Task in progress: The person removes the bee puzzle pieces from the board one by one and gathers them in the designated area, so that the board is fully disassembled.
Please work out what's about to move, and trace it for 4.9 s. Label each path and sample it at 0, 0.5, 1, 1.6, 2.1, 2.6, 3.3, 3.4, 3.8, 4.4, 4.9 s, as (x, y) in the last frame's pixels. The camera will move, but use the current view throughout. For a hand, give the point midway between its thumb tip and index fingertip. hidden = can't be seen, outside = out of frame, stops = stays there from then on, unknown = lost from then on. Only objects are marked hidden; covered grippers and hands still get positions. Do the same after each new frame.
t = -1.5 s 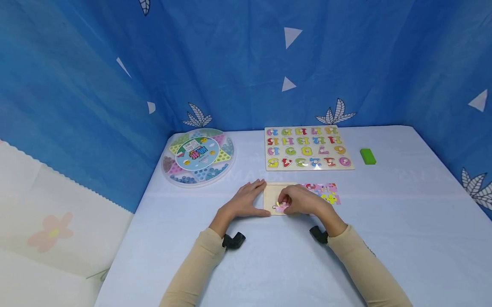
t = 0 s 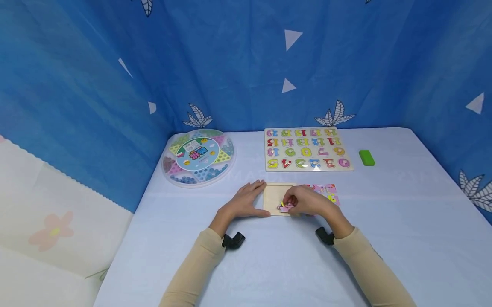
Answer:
pink puzzle piece with black and yellow markings: (285, 207) (292, 207) (301, 208) (315, 209) (323, 210) (323, 211) (322, 211) (321, 211) hidden hidden hidden
right hand: (286, 211) (293, 211) (302, 212) (315, 213) (324, 216) (324, 217) (323, 216) (323, 216) (315, 211) (300, 210) (292, 209)

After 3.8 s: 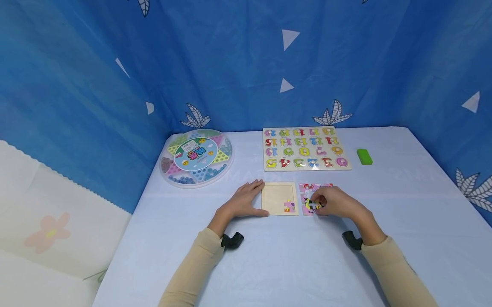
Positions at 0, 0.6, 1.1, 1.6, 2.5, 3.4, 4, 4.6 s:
pink and orange corner puzzle piece: (290, 207) (290, 207) (289, 207) (290, 207) (291, 205) (300, 207) (315, 207) (335, 208)
right hand: (314, 210) (298, 209) (290, 209) (291, 209) (293, 209) (303, 210) (317, 211) (333, 214)

